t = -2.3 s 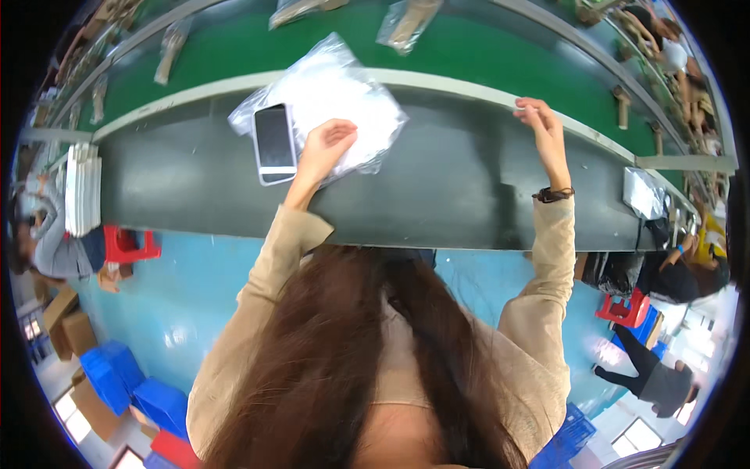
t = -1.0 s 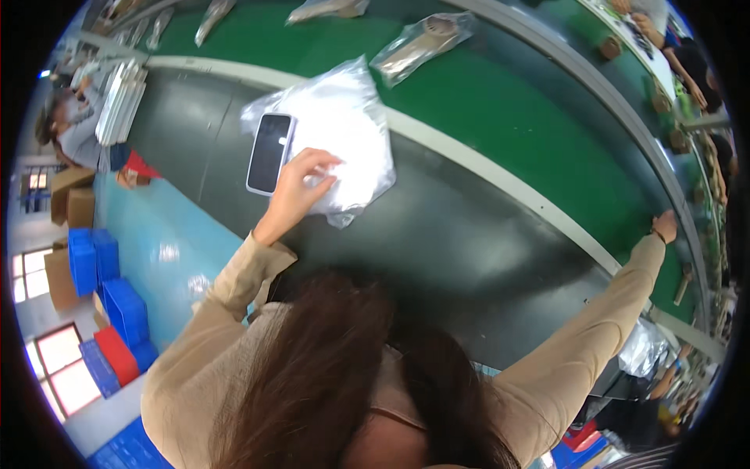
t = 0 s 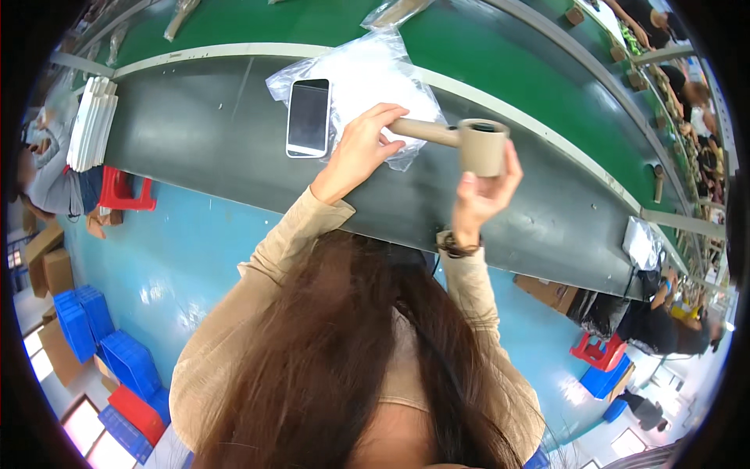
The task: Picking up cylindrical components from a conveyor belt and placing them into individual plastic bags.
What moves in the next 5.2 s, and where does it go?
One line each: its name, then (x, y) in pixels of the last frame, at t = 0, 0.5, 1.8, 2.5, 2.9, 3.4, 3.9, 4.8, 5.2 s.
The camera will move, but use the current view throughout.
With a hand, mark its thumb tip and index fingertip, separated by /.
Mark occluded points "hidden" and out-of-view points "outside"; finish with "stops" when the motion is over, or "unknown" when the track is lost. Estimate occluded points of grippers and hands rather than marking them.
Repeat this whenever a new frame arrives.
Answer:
beige handheld fan: (466, 143) (421, 129) (413, 85) (503, 48) (489, 26) stops
clear plastic bag: (393, 127) (394, 124) (411, 80) (503, 49) (492, 33) stops
left hand: (397, 144)/(406, 113) (400, 143)/(418, 98) (395, 67)/(402, 36) (398, 149)/(401, 140) (402, 143)/(395, 138) (393, 153)/(390, 144) (386, 145)/(386, 137) stops
right hand: (468, 170)/(513, 145) (421, 159)/(462, 123) (467, 44)/(460, 46) (532, 20)/(535, 20) (545, 91)/(540, 85) (521, 173)/(523, 161) (491, 422)/outside (395, 160)/(398, 133) (408, 179)/(412, 161)

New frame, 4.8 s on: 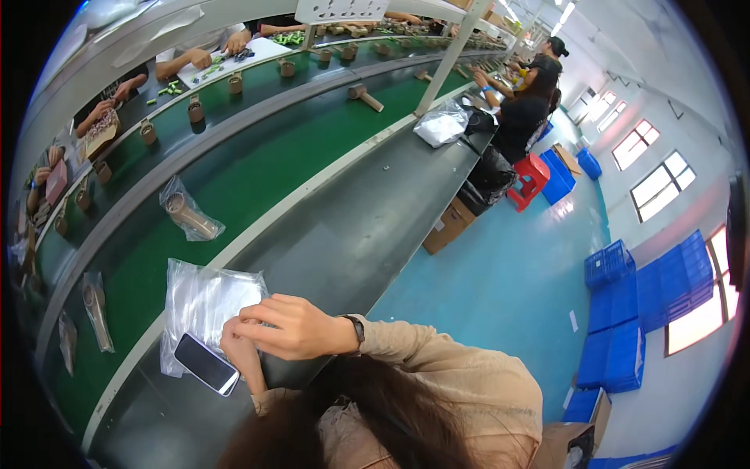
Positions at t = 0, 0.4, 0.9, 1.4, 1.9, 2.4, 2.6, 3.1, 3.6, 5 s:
beige handheld fan: (364, 96) (364, 96) (364, 96) (364, 96) (364, 96) (364, 96) (347, 100) (311, 107) (255, 303) (217, 318)
left hand: (251, 320)/(246, 317) (252, 320)/(249, 316) (248, 330)/(243, 328) (234, 321)/(223, 318) (245, 329)/(235, 319) (241, 345)/(236, 339) (231, 359)/(228, 353) (241, 335)/(235, 330) (240, 325)/(232, 310) (212, 319)/(208, 300)
right hand: (260, 335)/(240, 327) (280, 330)/(267, 322) (296, 303)/(288, 297) (316, 284)/(311, 283) (329, 272)/(323, 266) (322, 114)/(326, 99) (309, 117)/(319, 100) (320, 109)/(328, 87) (276, 291)/(277, 250) (253, 296)/(219, 295)

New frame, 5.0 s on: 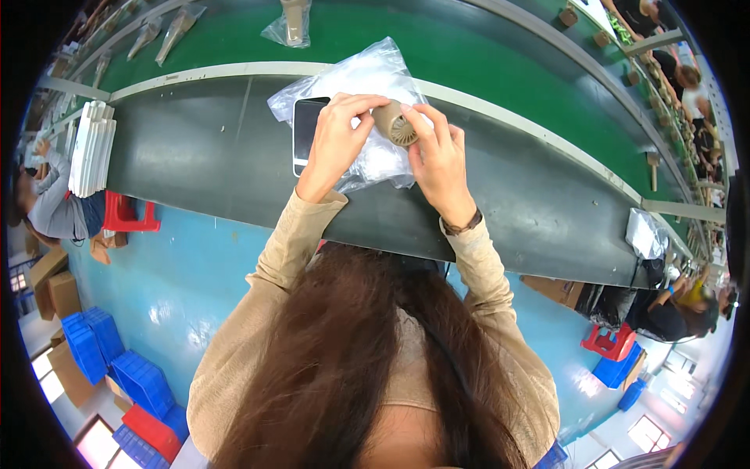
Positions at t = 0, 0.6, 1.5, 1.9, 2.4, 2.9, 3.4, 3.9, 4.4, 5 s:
beige handheld fan: (396, 123) (397, 127) (416, 148) (410, 125) (412, 121) (412, 129) (409, 126) (478, 75) (492, 52) (445, 41)
beige handheld fan: (653, 168) (653, 168) (653, 168) (653, 168) (653, 168) (653, 168) (653, 168) (653, 168) (653, 168) (620, 114)
clear plastic bag: (387, 147) (394, 150) (394, 153) (404, 146) (414, 134) (417, 140) (415, 137) (479, 75) (487, 55) (440, 43)
left hand: (369, 115)/(385, 100) (372, 116)/(390, 102) (408, 123)/(412, 117) (399, 104)/(403, 97) (386, 97)/(386, 93) (380, 105)/(383, 102) (377, 102)/(378, 97) (404, 144)/(406, 134) (398, 158)/(400, 151) (379, 174)/(374, 168)
right hand: (423, 143)/(406, 109) (410, 147)/(417, 109) (415, 171)/(435, 131) (412, 152)/(422, 101) (426, 102)/(418, 84) (432, 109)/(426, 102) (428, 117)/(423, 105) (517, 36)/(520, 36) (504, 20)/(512, 19) (604, 114)/(626, 115)

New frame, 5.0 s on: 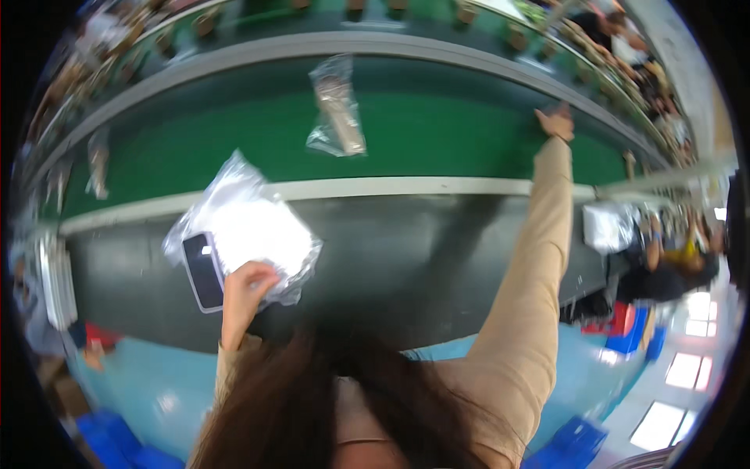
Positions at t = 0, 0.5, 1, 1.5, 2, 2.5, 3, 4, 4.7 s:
beige handheld fan: (558, 114) (539, 144) (345, 305) (314, 315) (260, 320) (182, 344) (160, 316) (212, 295) (374, 116)
clear plastic bag: hidden hidden (283, 258) (282, 256) (269, 277) (236, 294) (245, 262) (265, 264) (389, 114)
left hand: (277, 276)/(273, 269) (265, 250)/(255, 240) (299, 252)/(301, 236) (297, 249)/(295, 233) (281, 249)/(272, 226) (243, 240)/(235, 236) (236, 222)/(230, 215) (248, 210)/(251, 207) (311, 268)/(306, 251)
right hand: (543, 116)/(569, 109) (538, 114)/(559, 109) (428, 269)/(423, 236) (355, 292)/(394, 275) (310, 287)/(347, 257) (259, 273)/(254, 235) (248, 236)/(251, 183) (286, 230)/(289, 226) (411, 50)/(415, 53)

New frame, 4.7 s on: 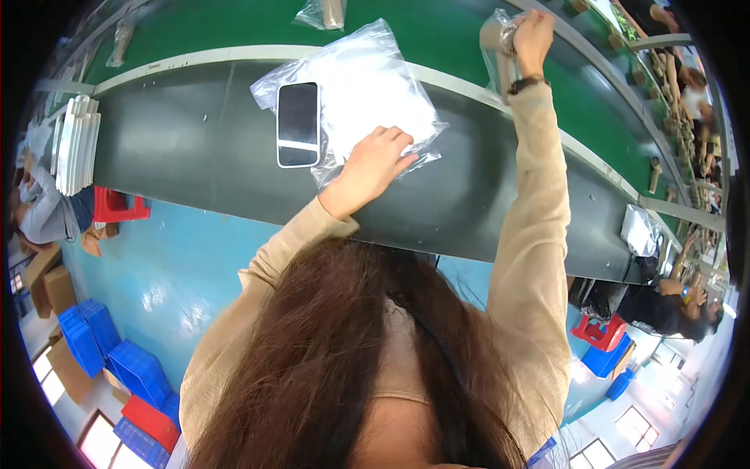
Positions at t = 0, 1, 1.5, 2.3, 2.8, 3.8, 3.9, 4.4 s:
beige handheld fan: (500, 49) (338, 9) stops
beige handheld fan: (655, 172) (655, 172) (655, 172) (655, 172) (655, 172) (655, 172) (642, 146) (646, 147)
clear plastic bag: (500, 54) (336, 11) stops
left hand: (410, 161)/(411, 143) (391, 136)/(385, 133) (382, 136)/(383, 132) (355, 132)/(354, 123) (362, 130)/(361, 119) (360, 145)/(357, 143) (353, 155)/(351, 151) (357, 156)/(354, 149)
right hand: (533, 12)/(533, 15) (453, 136)/(451, 130) (416, 165)/(420, 150) (644, 424)/(673, 418) (640, 448)/outside (611, 152)/(613, 154) (622, 145)/(625, 143) (625, 137)/(640, 140)

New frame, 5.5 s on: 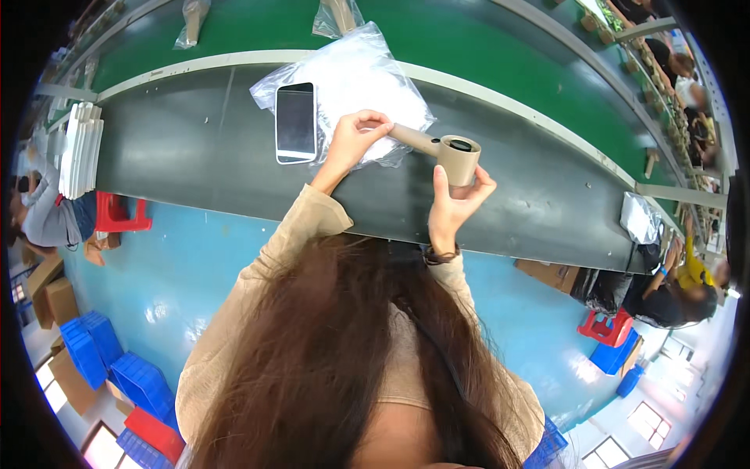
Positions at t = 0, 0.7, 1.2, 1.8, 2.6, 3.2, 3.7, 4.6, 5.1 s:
beige handheld fan: (446, 155) (398, 119) (368, 81) (378, 113) (472, 30) (456, 11) stops
beige handheld fan: (650, 161) (650, 161) (650, 161) (650, 161) (650, 161) (650, 161) (650, 161) (650, 161) (622, 120)
clear plastic bag: (393, 132) (380, 129) (380, 110) (385, 121) (467, 37) (451, 17) stops
left hand: (389, 129)/(390, 124) (392, 100)/(389, 90) (344, 60)/(342, 56) (380, 77)/(381, 71) (395, 142)/(392, 131) (386, 133)/(377, 128) (381, 128)/(376, 114) (363, 131)/(365, 125) (357, 141)/(356, 125)
right hand: (436, 169)/(476, 163) (384, 143)/(405, 110) (393, 96)/(396, 72) (402, 104)/(401, 104) outside/(496, 3) (534, 68)/(520, 62) (536, 147)/(522, 146) (558, 159)/(555, 161) (613, 110)/(633, 127)

